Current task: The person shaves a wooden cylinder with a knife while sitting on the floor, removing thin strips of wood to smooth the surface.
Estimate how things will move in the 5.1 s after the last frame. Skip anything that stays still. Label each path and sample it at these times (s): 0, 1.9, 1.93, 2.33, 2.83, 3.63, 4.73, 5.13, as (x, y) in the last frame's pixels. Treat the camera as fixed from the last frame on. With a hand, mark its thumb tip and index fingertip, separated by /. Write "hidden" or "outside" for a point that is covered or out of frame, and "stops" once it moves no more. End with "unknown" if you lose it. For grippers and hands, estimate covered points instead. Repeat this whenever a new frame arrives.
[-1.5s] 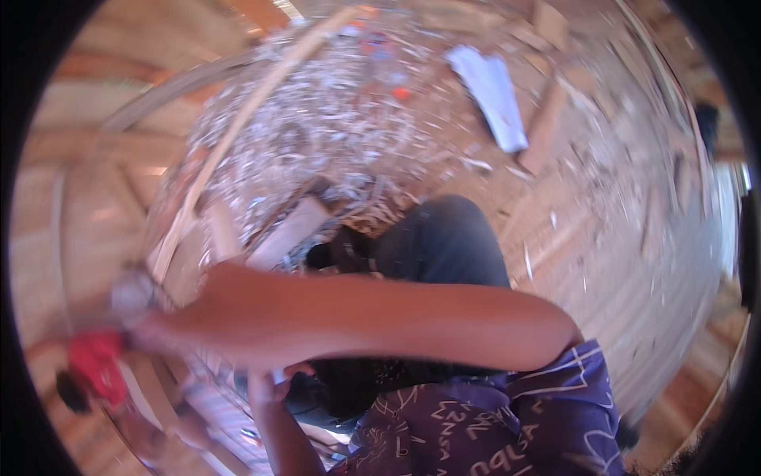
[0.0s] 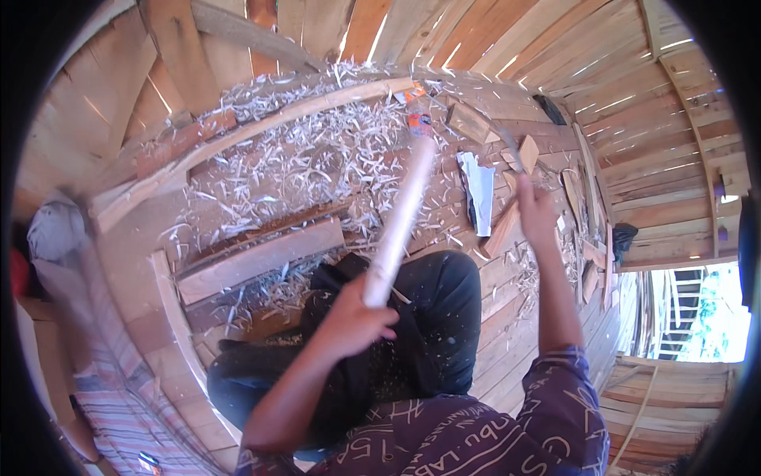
pale wooden stick: (401, 219) (386, 245) (385, 248) (391, 232) (369, 200) (399, 231) (415, 252) (393, 216)
curved knife: (512, 150) (414, 242) (414, 241) (439, 198) (408, 198) (549, 118) (479, 176) (431, 248)
left hand: (396, 314)/(391, 292) (520, 401)/(535, 382) (507, 386)/(524, 364) (361, 299)/(350, 275) (354, 273)/(336, 251) (373, 303)/(360, 276) (385, 312)/(381, 285) (373, 288)/(364, 262)
right hand: (510, 180)/(514, 208) (395, 231)/(377, 233) (397, 230)/(379, 232) (402, 245)/(406, 253) (411, 210)/(451, 204) (547, 137)/(553, 159) (482, 189)/(499, 202) (447, 258)/(460, 264)

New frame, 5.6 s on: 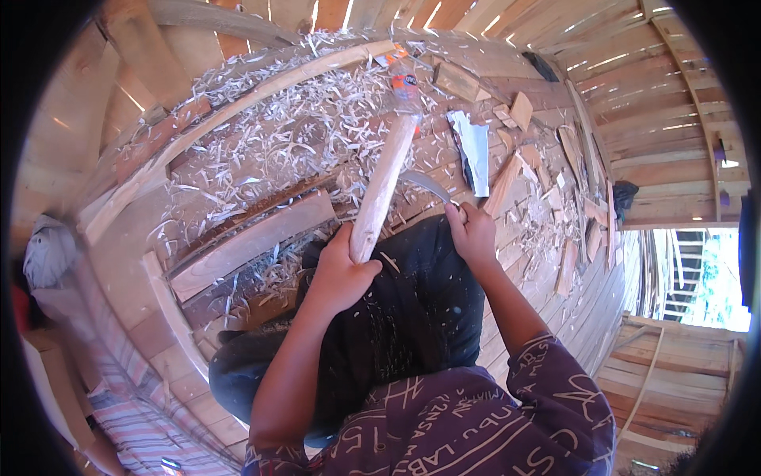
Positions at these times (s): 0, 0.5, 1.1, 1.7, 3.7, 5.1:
pale wooden stick: (383, 188) (324, 176) (358, 174) (450, 246) (433, 263) (390, 330)
curved knife: (435, 189) (421, 133) (393, 141) (501, 109) (502, 172) (439, 226)
left hand: (376, 265)/(364, 235) (344, 230)/(329, 215) (358, 247)/(349, 220) (407, 317)/(408, 283) (426, 369)/(427, 332) (422, 424)/(410, 371)
right hand: (449, 207)/(460, 216) (423, 156)/(423, 184) (413, 146)/(436, 155) (501, 116)/(508, 147) (495, 189)/(506, 202) (446, 243)/(448, 260)

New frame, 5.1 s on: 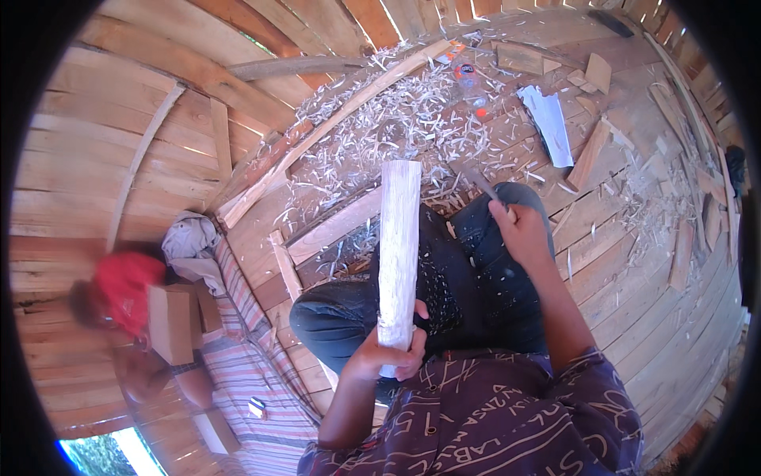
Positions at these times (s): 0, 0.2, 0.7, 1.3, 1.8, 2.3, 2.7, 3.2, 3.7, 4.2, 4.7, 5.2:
pale wooden stick: (398, 264) (402, 264) (416, 236) (443, 230) (449, 230) (449, 243) (455, 251) (438, 263) (449, 256) (442, 250) (446, 236) (435, 231)
curved knife: (487, 190) (503, 193) (521, 176) (482, 198) (494, 199) (503, 212) (511, 213) (488, 224) (478, 258) (514, 192) (462, 266) (457, 252)
left hand: (413, 360)/(424, 312) (416, 366)/(428, 324) (411, 298)/(390, 292) (417, 302)/(397, 280) (423, 304)/(405, 278) (422, 310)/(406, 285) (422, 318)/(409, 291) (409, 328)/(398, 302) (424, 321)/(413, 299) (427, 319)/(412, 298) (443, 308)/(426, 287) (443, 303)/(420, 284)
right hand: (492, 205)/(507, 225) (494, 193)/(504, 211) (508, 208)/(503, 221) (492, 232)/(504, 253) (504, 230)/(518, 258) (519, 241)/(533, 267) (520, 253)/(536, 277) (501, 260)/(517, 281) (492, 286)/(513, 303) (520, 234)/(524, 257) (482, 275)/(506, 265) (473, 262)/(495, 253)

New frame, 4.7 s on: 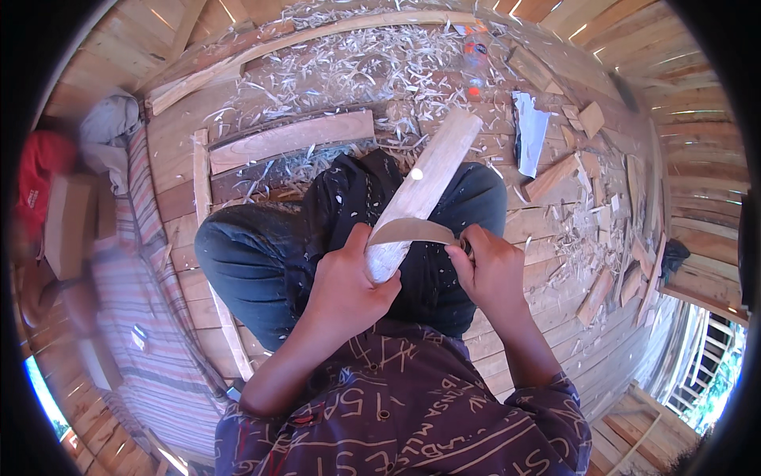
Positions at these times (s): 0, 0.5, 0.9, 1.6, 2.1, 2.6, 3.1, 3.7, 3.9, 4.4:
pale wooden stick: (422, 193) (411, 183) (425, 197) (455, 244) (433, 209) (405, 200) (444, 203) (421, 212) (416, 205) (418, 199)
curved knife: (423, 231) (421, 213) (454, 203) (542, 158) (439, 230) (521, 201) (497, 153) (493, 180) (482, 180) (476, 195)
left hand: (392, 271)/(379, 242) (394, 265)/(373, 235) (387, 279)/(378, 248) (398, 306)/(392, 277) (402, 281)/(388, 256) (388, 274)/(370, 254) (401, 285)/(392, 258) (413, 286)/(401, 263) (417, 284)/(411, 249) (406, 290)/(414, 246)
right hand: (443, 248)/(469, 246) (437, 230)/(459, 229) (460, 214)/(481, 215) (532, 173)/(533, 202) (447, 246)/(478, 250) (527, 213)/(531, 236) (504, 171)/(527, 187) (491, 194)/(491, 220) (485, 196)/(491, 224) (474, 213)/(477, 234)

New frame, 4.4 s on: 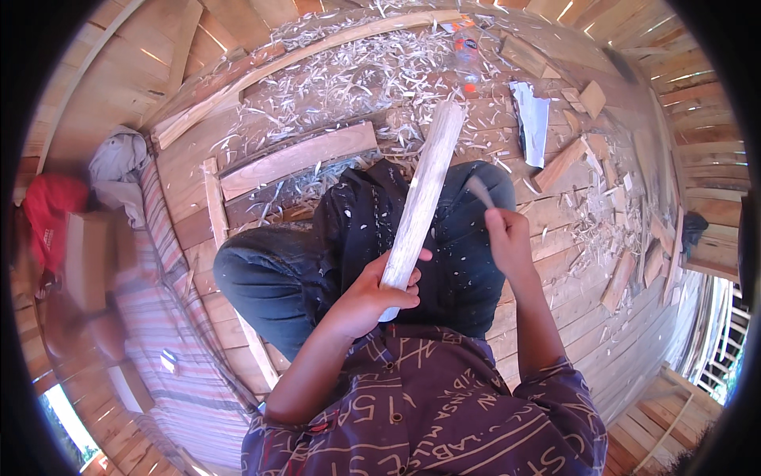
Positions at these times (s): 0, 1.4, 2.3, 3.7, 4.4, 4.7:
pale wooden stick: (422, 205) (411, 204) (399, 199) (392, 219) (397, 206) (360, 211)
curved knife: (482, 193) (436, 192) (421, 215) (549, 121) (446, 172) (556, 139)
left hand: (419, 296)/(424, 252) (404, 286)/(396, 257) (395, 281)/(380, 254) (410, 305)/(398, 272) (418, 307)/(412, 269) (376, 295)/(372, 270)
right hand: (481, 212)/(488, 231) (441, 203)/(478, 203) (424, 228)/(462, 215) (535, 136)/(538, 161) (461, 166)/(483, 172) (554, 147)/(553, 178)

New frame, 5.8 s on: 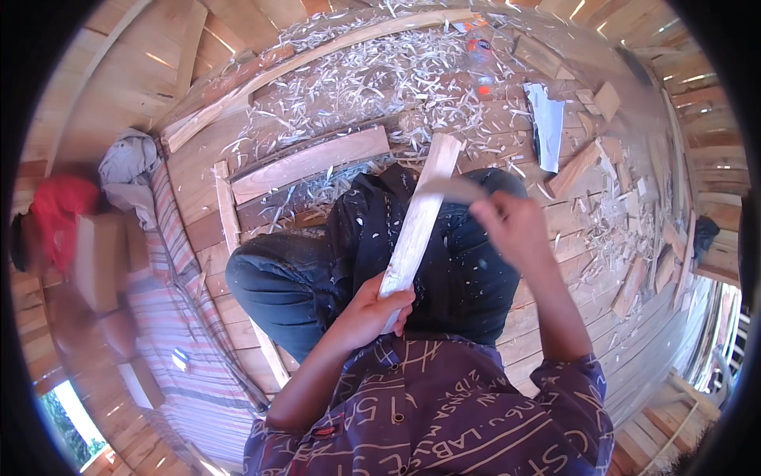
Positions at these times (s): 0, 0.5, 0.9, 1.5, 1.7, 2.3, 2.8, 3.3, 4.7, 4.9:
pale wooden stick: (419, 224) (423, 234) (402, 210) (388, 204) (407, 208) (381, 227) (408, 215) (403, 232) (418, 198) (427, 198)
curved knife: (459, 190) (583, 131) (423, 245) (483, 185) (424, 241) (579, 126) (426, 237) (535, 150) (458, 186) (444, 216)
left hand: (413, 297)/(413, 292) (419, 319)/(410, 303) (406, 306)/(401, 261) (391, 276)/(385, 271) (408, 281)/(389, 263) (405, 305)/(384, 291) (399, 292)/(382, 268) (416, 313)/(388, 285) (426, 285)/(401, 258) (427, 282)/(399, 256)
right hand: (477, 202)/(501, 211) (569, 151)/(570, 170) (431, 259)/(467, 250) (497, 200)/(512, 213) (437, 252)/(467, 253) (570, 140)/(570, 167) (438, 247)/(477, 236) (541, 164)/(549, 183) (466, 201)/(500, 202) (458, 223)/(493, 219)

